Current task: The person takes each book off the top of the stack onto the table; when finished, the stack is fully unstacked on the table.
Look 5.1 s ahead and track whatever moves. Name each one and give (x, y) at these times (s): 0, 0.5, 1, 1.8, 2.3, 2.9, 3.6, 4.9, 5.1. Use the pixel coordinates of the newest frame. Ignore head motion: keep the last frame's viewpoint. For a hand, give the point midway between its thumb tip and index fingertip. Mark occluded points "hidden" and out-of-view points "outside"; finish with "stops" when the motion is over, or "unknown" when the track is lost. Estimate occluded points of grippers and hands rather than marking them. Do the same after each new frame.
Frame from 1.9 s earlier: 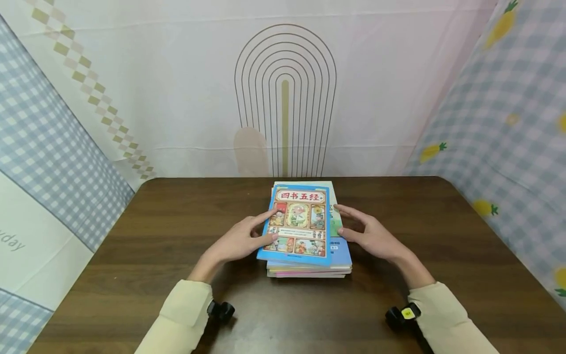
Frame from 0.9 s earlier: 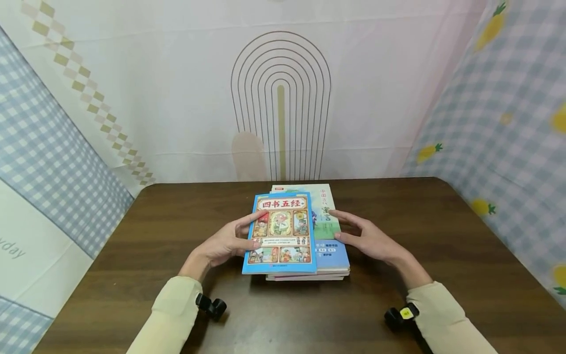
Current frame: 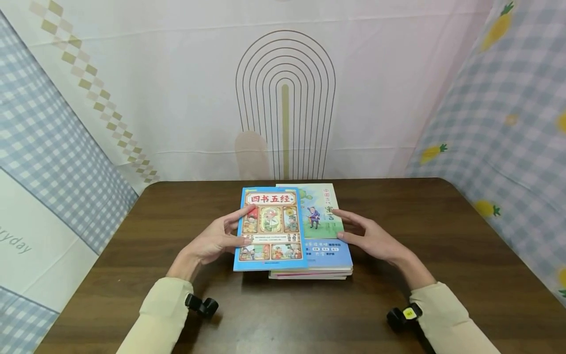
blue book with red title and picture panels: (271, 226) (251, 221) (216, 220) (181, 222) (177, 224) (173, 225) (164, 223) (154, 224) (154, 224)
left hand: (255, 222) (235, 218) (202, 217) (170, 218) (166, 221) (164, 224) (151, 223) (178, 205) (224, 204)

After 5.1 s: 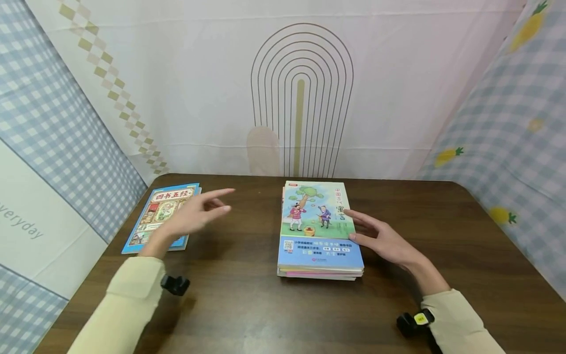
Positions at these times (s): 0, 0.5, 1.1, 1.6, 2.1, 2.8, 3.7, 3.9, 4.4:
green and blue book with tree and two figures: (318, 224) (318, 224) (316, 225) (306, 228) (306, 228) (295, 225) (280, 220) (276, 218) (263, 206)
left hand: (234, 199) (291, 211) (296, 214) (284, 219) (284, 221) (276, 219) (260, 213) (256, 211) (242, 199)

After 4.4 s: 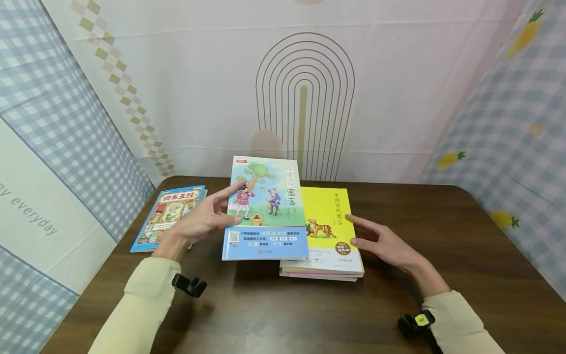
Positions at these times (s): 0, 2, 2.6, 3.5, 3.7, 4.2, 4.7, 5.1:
green and blue book with tree and two figures: (265, 206) (241, 222) (239, 224) stops
left hand: (245, 200) (227, 216) (225, 219) (222, 221) (226, 217) (278, 221) (295, 225) (296, 226)

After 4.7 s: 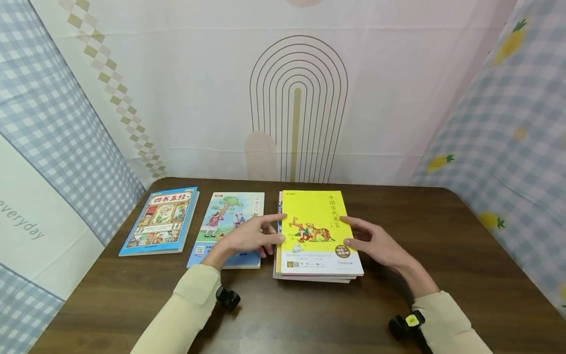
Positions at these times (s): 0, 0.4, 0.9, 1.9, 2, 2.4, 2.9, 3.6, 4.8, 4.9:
yellow book with tiger: (317, 231) (328, 234) (331, 236) (355, 226) (360, 224) (379, 215) (400, 216) (384, 235) (389, 244) (389, 244)
right hand: (344, 230) (352, 232) (353, 231) (376, 221) (382, 219) (404, 210) (425, 209) (402, 230) (348, 218) (342, 219)

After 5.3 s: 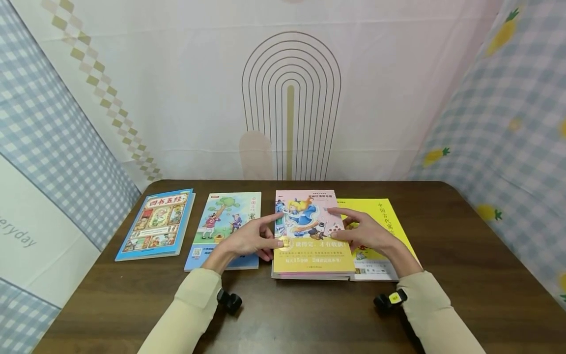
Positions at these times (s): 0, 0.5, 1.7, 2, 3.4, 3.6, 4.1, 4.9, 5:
pink and yellow Alice in Wonderland book: (310, 229) (318, 230) (338, 226) (356, 221) (445, 230) (457, 232) (451, 235) (444, 233) (444, 233)
right hand: (332, 221) (339, 224) (361, 221) (378, 215) (470, 221) (478, 223) (467, 224) (460, 226) (462, 227)

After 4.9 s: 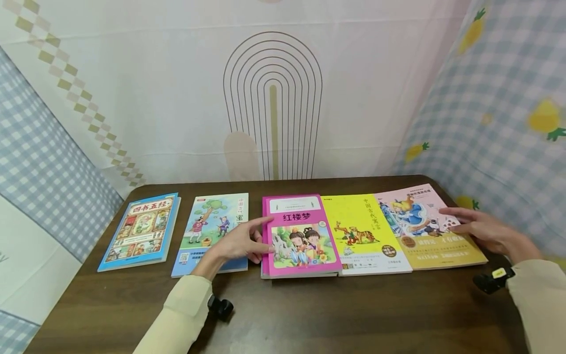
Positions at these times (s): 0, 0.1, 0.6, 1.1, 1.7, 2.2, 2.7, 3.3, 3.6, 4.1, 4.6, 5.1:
bright pink book with two children: (301, 233) (301, 233) (301, 233) (301, 233) (294, 238) (292, 241) (289, 243) (284, 244) (279, 248) (263, 255) (218, 283) (150, 311)
left hand: (276, 232) (276, 232) (278, 229) (278, 230) (272, 233) (272, 236) (270, 238) (264, 238) (258, 241) (237, 249) (191, 277) (114, 309)
right hand: (441, 217) (443, 218) (431, 195) (363, 205) (325, 224) stops

